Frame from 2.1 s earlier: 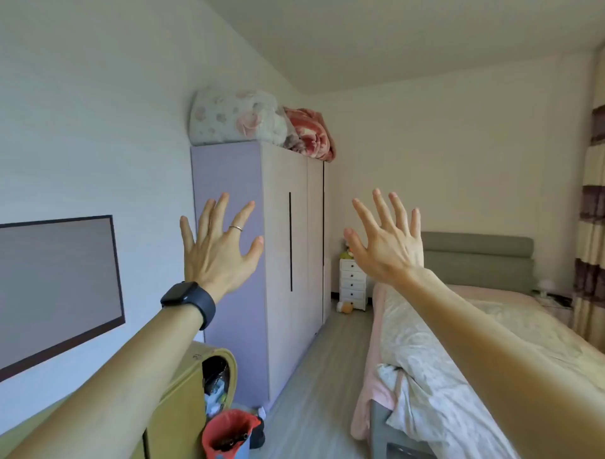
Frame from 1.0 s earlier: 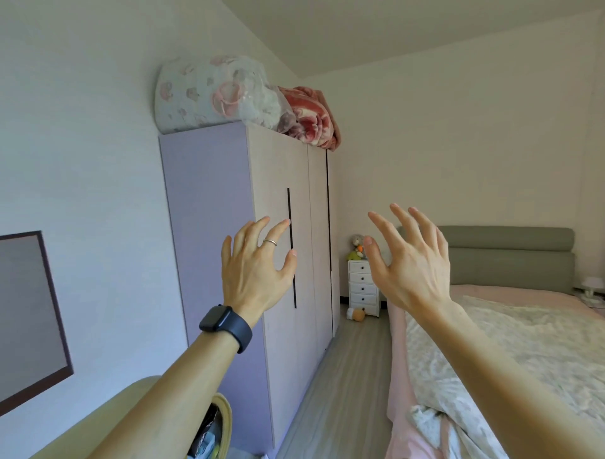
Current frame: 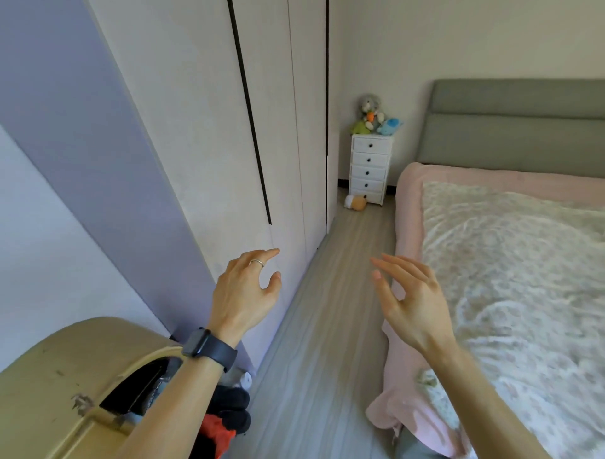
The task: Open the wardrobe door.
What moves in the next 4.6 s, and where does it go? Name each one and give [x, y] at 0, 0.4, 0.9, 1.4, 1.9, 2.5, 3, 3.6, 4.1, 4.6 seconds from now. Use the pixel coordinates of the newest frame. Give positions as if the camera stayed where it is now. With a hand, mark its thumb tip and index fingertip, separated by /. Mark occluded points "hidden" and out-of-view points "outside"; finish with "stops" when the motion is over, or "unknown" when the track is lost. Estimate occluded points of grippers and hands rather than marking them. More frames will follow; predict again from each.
wardrobe door with long black handle: [213, 151] [213, 151] [213, 151] [213, 151] [174, 124] [163, 122] [203, 152] [198, 212] [101, 215] [124, 236]
left hand: [275, 273]/[276, 248] [289, 200]/[287, 186] [265, 155]/[258, 143] [257, 121]/[245, 108] [249, 124]/[244, 118] [264, 122]/[261, 124] [302, 128]/[302, 127] [338, 152]/[326, 146] [309, 166]/[311, 153] [324, 183]/[323, 174]
right hand: [378, 273]/[373, 263] [360, 202]/[357, 196] [305, 143]/[300, 139] [266, 111]/[262, 94] [252, 112]/[251, 91] [258, 111]/[253, 90] [308, 139]/[287, 133] [336, 199]/[308, 174] [324, 242]/[289, 206] [324, 201]/[299, 193]

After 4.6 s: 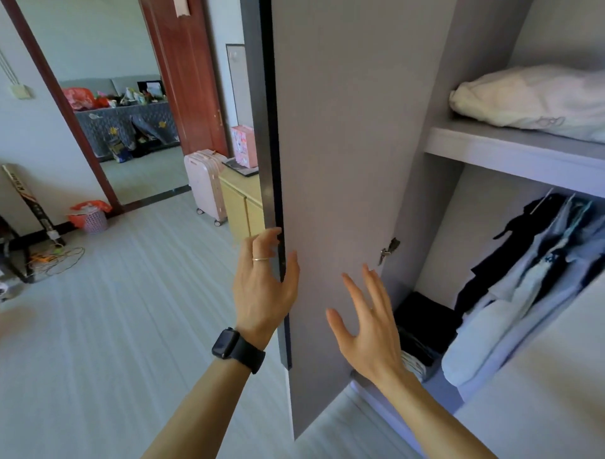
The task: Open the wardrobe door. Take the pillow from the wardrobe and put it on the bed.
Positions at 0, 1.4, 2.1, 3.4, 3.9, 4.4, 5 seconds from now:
plain wardrobe door without handle: [553, 379] outside outside hidden hidden hidden hidden
pink pillow with strawberry patch: [544, 99] [544, 99] [544, 99] [544, 99] [544, 99] [544, 99] outside
left hand: [294, 254]/[277, 229] outside outside unknown
right hand: [331, 307]/[344, 272] outside outside unknown

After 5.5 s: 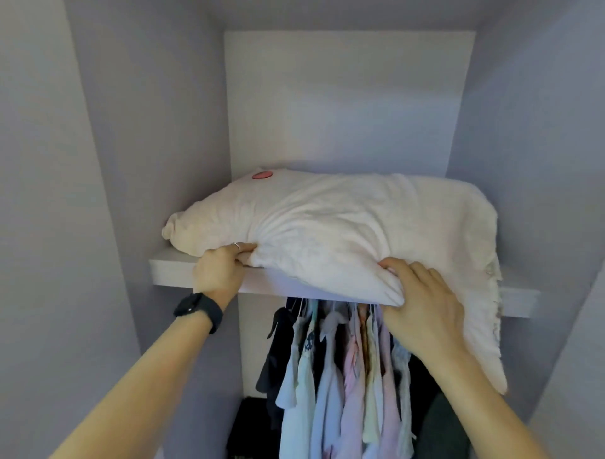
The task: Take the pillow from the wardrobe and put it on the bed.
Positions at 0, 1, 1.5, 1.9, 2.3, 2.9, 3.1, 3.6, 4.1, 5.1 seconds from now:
pink pillow with strawberry patch: [345, 241] [346, 306] [341, 300] [326, 408] outside hidden hidden hidden hidden hidden
left hand: [233, 259]/[252, 242] [294, 206]/[252, 210] [304, 241]/[260, 216] [280, 373]/[218, 330] outside unknown
right hand: [390, 312]/[382, 269] [371, 210]/[401, 207] [375, 243]/[411, 227] [361, 395]/[404, 352] outside unknown

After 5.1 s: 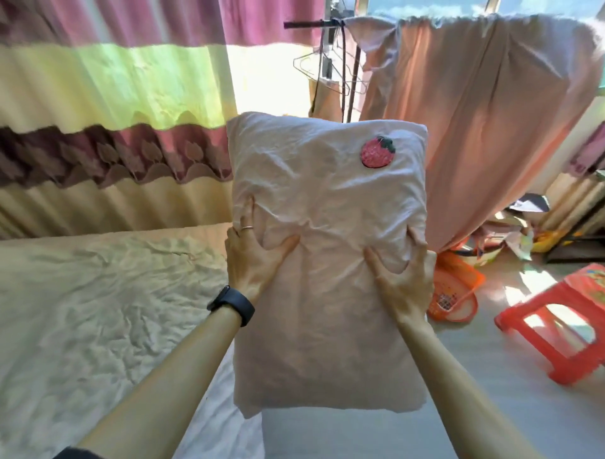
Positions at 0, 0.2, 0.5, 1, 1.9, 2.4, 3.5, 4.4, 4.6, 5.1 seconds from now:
pink pillow with strawberry patch: [328, 265] [298, 221] [267, 170] [215, 135] [124, 124] [96, 126] outside outside outside outside
left hand: [298, 234]/[247, 194] [269, 193]/[225, 166] [243, 144]/[206, 128] [190, 115]/[158, 109] [110, 122]/[79, 130] [76, 122]/[42, 127] outside outside outside outside
right hand: [368, 248]/[410, 225] [327, 195]/[358, 176] [288, 147]/[309, 133] [225, 110]/[237, 98] [129, 108]/[124, 96] [94, 108]/[87, 100] outside outside outside outside

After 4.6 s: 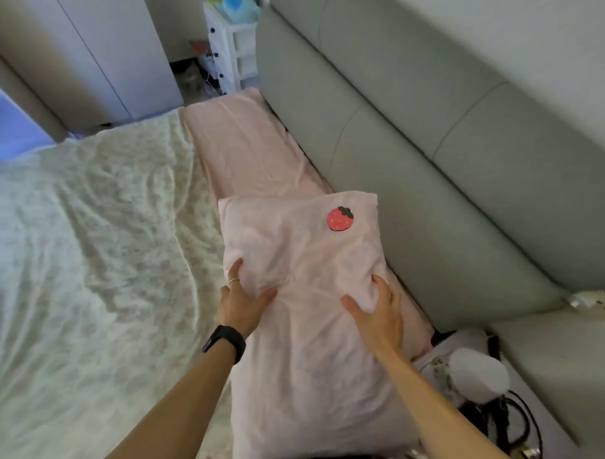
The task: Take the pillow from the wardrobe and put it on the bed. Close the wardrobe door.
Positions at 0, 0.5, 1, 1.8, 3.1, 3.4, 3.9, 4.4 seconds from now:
pink pillow with strawberry patch: [310, 322] [338, 265] [333, 267] [330, 264] hidden hidden hidden hidden
left hand: [276, 286]/[238, 258] [302, 247]/[270, 239] [323, 259]/[304, 247] [348, 323]/[324, 308] unknown
right hand: [344, 297]/[372, 278] [353, 236]/[364, 219] [342, 253]/[344, 236] [361, 311]/[363, 292] unknown

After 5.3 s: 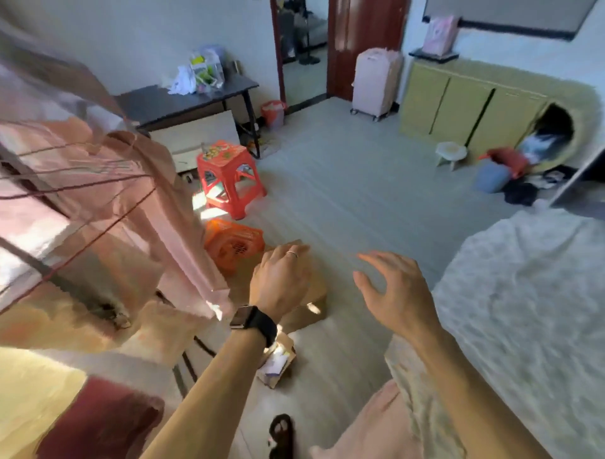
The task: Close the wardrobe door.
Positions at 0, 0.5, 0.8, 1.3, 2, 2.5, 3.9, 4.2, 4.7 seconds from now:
left hand: [304, 267]/[305, 248] [402, 169]/[409, 160] [454, 133]/[463, 124] [528, 65]/[538, 56] [591, 56]/[603, 52] outside outside outside outside
right hand: [358, 274]/[359, 260] [447, 186]/[455, 178] [504, 150]/[515, 144] [579, 89]/[588, 84] outside outside outside outside outside

